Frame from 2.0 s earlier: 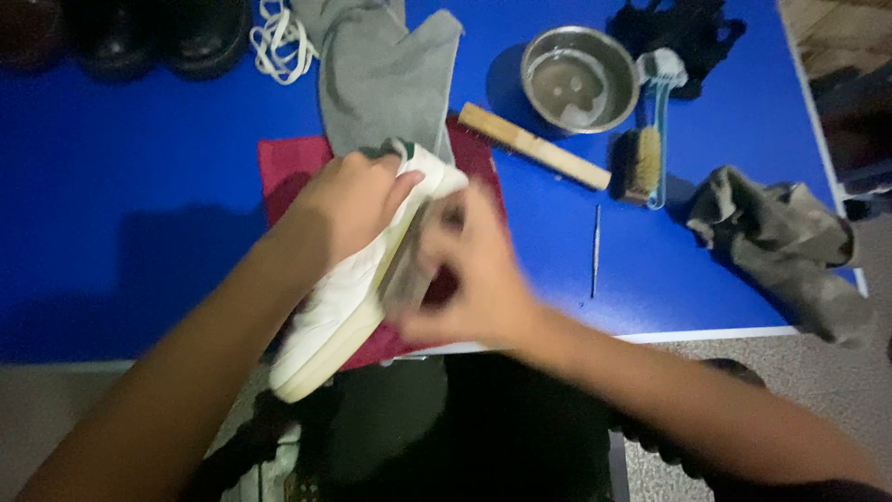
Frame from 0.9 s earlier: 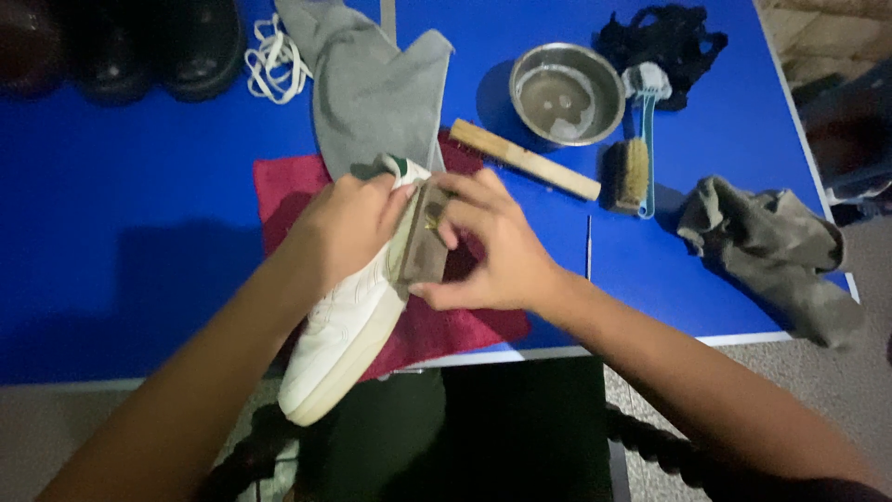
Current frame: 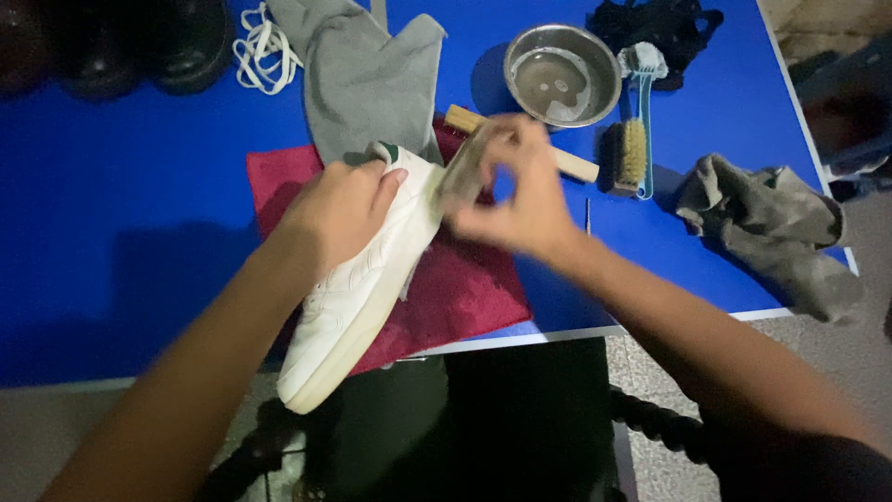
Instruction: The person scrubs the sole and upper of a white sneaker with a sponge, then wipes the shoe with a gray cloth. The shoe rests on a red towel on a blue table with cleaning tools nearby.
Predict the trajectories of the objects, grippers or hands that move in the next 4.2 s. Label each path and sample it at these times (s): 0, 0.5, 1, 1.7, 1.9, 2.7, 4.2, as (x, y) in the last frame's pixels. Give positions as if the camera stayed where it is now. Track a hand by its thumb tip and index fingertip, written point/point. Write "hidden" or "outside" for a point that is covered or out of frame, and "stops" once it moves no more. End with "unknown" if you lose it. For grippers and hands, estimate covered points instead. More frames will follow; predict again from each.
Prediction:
white sneaker: (365, 276) (372, 283) (373, 282) (381, 282) (375, 280) (365, 211) (379, 216)
wooden block brush with yellow bristles: (464, 170) (469, 175) (467, 179) (434, 228) (438, 215) (388, 270) (489, 172)
left hand: (396, 174)/(382, 179) (412, 179)/(393, 202) (383, 236)/(364, 232) (378, 227)/(368, 214) (372, 227)/(353, 206) (347, 186)/(334, 170) (389, 311)/(372, 257)
right hand: (445, 213)/(491, 185) (454, 211)/(501, 184) (446, 214)/(493, 190) (415, 276)/(463, 232) (422, 265)/(465, 221) (380, 327)/(422, 266) (466, 200)/(525, 172)

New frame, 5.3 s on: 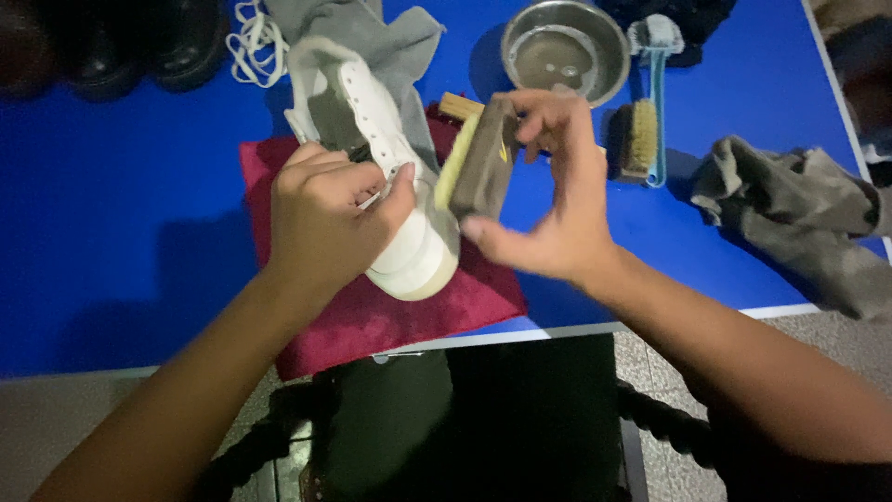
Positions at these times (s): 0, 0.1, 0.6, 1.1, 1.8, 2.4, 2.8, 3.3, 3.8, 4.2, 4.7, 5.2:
white sneaker: (376, 170) (365, 152) (288, 189) (290, 192) (378, 194) (329, 178) (328, 176) (330, 173) (326, 175) (321, 178) stops
wooden block brush with yellow bristles: (478, 160) (475, 173) (434, 206) (440, 216) (506, 110) (467, 221) (458, 236) (466, 226) (447, 260) (441, 259) (443, 269) (467, 217)
left hand: (410, 169)/(367, 214) (404, 155)/(357, 205) (377, 166)/(335, 189) (400, 207)/(349, 218) (465, 265)/(424, 231) (431, 216)/(385, 219) (431, 212)/(390, 229) (430, 210)/(389, 224) (427, 213)/(389, 229) (427, 211)/(388, 225) stops
right hand: (467, 225)/(524, 142) (472, 242)/(526, 144) (430, 263)/(459, 180) (449, 271)/(451, 196) (491, 151)/(552, 105) (485, 270)/(487, 201) (450, 290)/(482, 230) (470, 270)/(496, 216) (450, 314)/(470, 252) (432, 318)/(461, 248) (457, 318)/(469, 259) (466, 261)/(498, 209)

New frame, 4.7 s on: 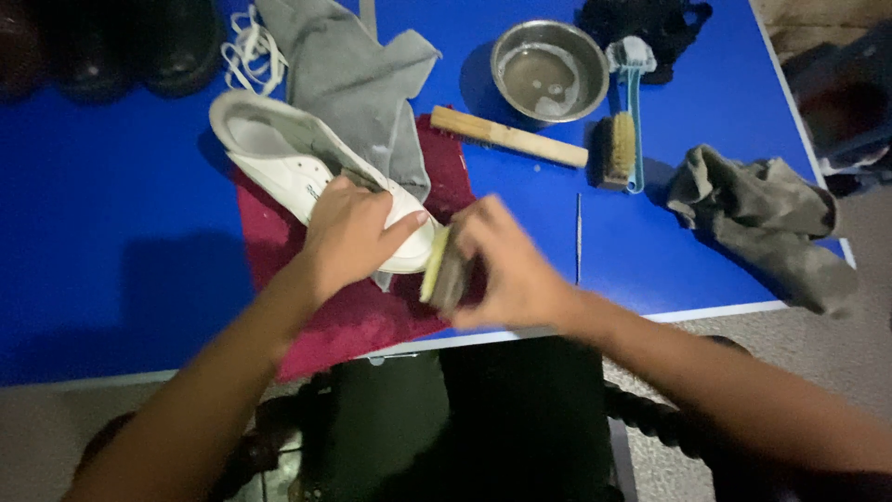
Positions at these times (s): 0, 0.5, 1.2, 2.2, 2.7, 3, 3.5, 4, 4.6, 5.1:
white sneaker: (323, 181) (324, 183) (307, 188) (326, 194) (325, 194) (327, 194) (329, 191) (319, 196) stops
wooden block brush with yellow bristles: (445, 268) (467, 218) (442, 253) (554, 71) (557, 65) outside outside (476, 174) (452, 238) (427, 277)
left hand: (425, 212)/(383, 228) (422, 214)/(383, 227) (413, 205)/(373, 220) (414, 228)/(368, 230) (415, 230)/(364, 235) (416, 230)/(366, 233) (415, 230)/(366, 230) (414, 228)/(365, 233) (417, 228)/(373, 243) (417, 226)/(373, 242)
right hand: (458, 315)/(470, 258) (466, 260)/(497, 210) (440, 301)/(472, 248) (532, 65)/(585, 5) (528, 74)/(571, 14) outside (588, 18)/outside (476, 225)/(518, 147) (437, 308)/(473, 257) (430, 317)/(467, 266)

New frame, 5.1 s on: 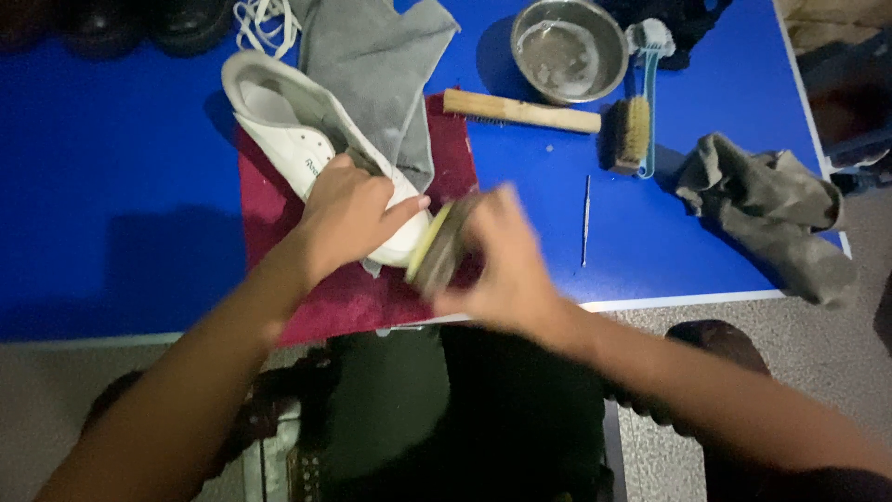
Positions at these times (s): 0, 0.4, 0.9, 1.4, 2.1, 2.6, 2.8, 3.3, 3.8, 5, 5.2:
wooden block brush with yellow bristles: (438, 248) (446, 248) (442, 256) (448, 238) (452, 206) (436, 229) (454, 227) (444, 244) (440, 256) (431, 258) (438, 234)
right hand: (438, 288)/(479, 239) (444, 299)/(478, 253) (442, 294)/(470, 235) (446, 281)/(476, 232) (448, 271)/(477, 217) (438, 278)/(474, 222) (446, 279)/(482, 227) (444, 290)/(471, 231) (442, 295)/(467, 234) (438, 294)/(472, 240) (440, 269)/(477, 216)

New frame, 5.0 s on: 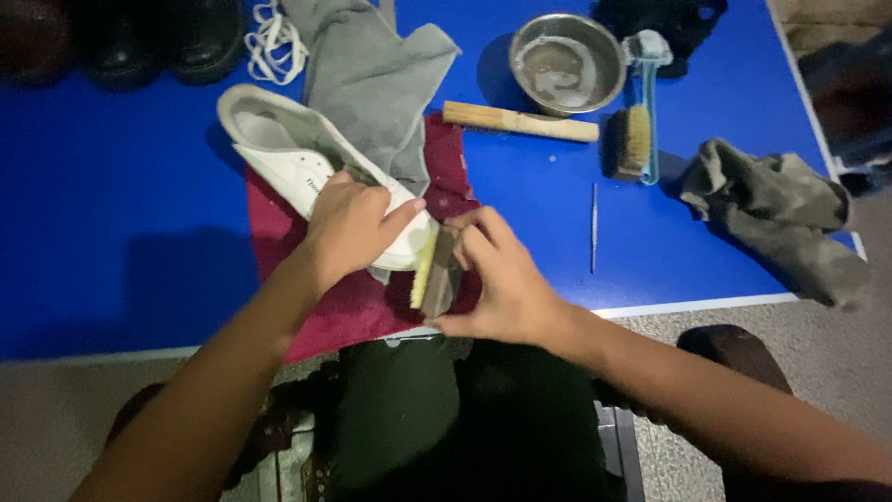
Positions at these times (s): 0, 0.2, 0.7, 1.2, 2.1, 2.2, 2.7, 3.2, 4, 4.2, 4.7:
white sneaker: (328, 177) (328, 179) (332, 178) (329, 175) (329, 174) (334, 180) (351, 179) (350, 182) (346, 180) (349, 181) (352, 174)
wooden block brush with yellow bristles: (436, 271) (442, 247) (451, 256) (450, 247) (440, 239) (457, 212) (449, 219) (445, 234) (441, 208) (429, 232) (427, 234)
left hand: (419, 202)/(379, 223) (417, 202)/(380, 226) (420, 202)/(382, 222) (417, 200)/(383, 223) (416, 208)/(370, 223) (414, 203)/(367, 220) (414, 206)/(381, 231) (415, 213)/(378, 237) (405, 205)/(379, 212) stops
right hand: (444, 306)/(475, 251) (445, 281)/(480, 228) (449, 297)/(480, 238) (441, 307)/(471, 248) (451, 287)/(472, 232) (466, 263)/(490, 204) (452, 275)/(473, 210) (448, 276)/(473, 213) (441, 255)/(467, 192) (432, 271)/(455, 207) (418, 281)/(453, 216)

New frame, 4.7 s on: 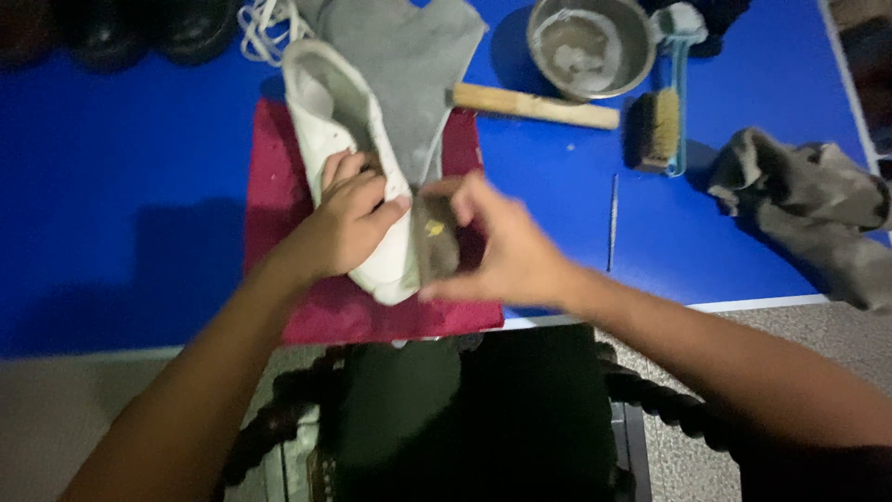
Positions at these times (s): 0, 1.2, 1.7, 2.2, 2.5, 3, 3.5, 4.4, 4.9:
white sneaker: (353, 170) (357, 177) (343, 190) stops
wooden block brush with yellow bristles: (435, 240) (508, 154) (448, 223) (436, 242) (445, 224) (446, 199) (456, 198) (431, 241) (461, 226)
left hand: (405, 201)/(376, 216) (416, 211)/(395, 215) (418, 218)/(408, 232) (417, 211)/(405, 232) (414, 210)/(400, 230) (418, 209)/(399, 229) (418, 204)/(407, 224) (414, 207)/(418, 216) (417, 208)/(420, 214)
right hand: (424, 290)/(462, 221) (491, 189)/(550, 142) (441, 267)/(476, 211) (432, 268)/(466, 214) (437, 272)/(471, 217) (444, 264)/(473, 210) (451, 253)/(477, 200) (429, 269)/(460, 221) (455, 259)/(486, 214)

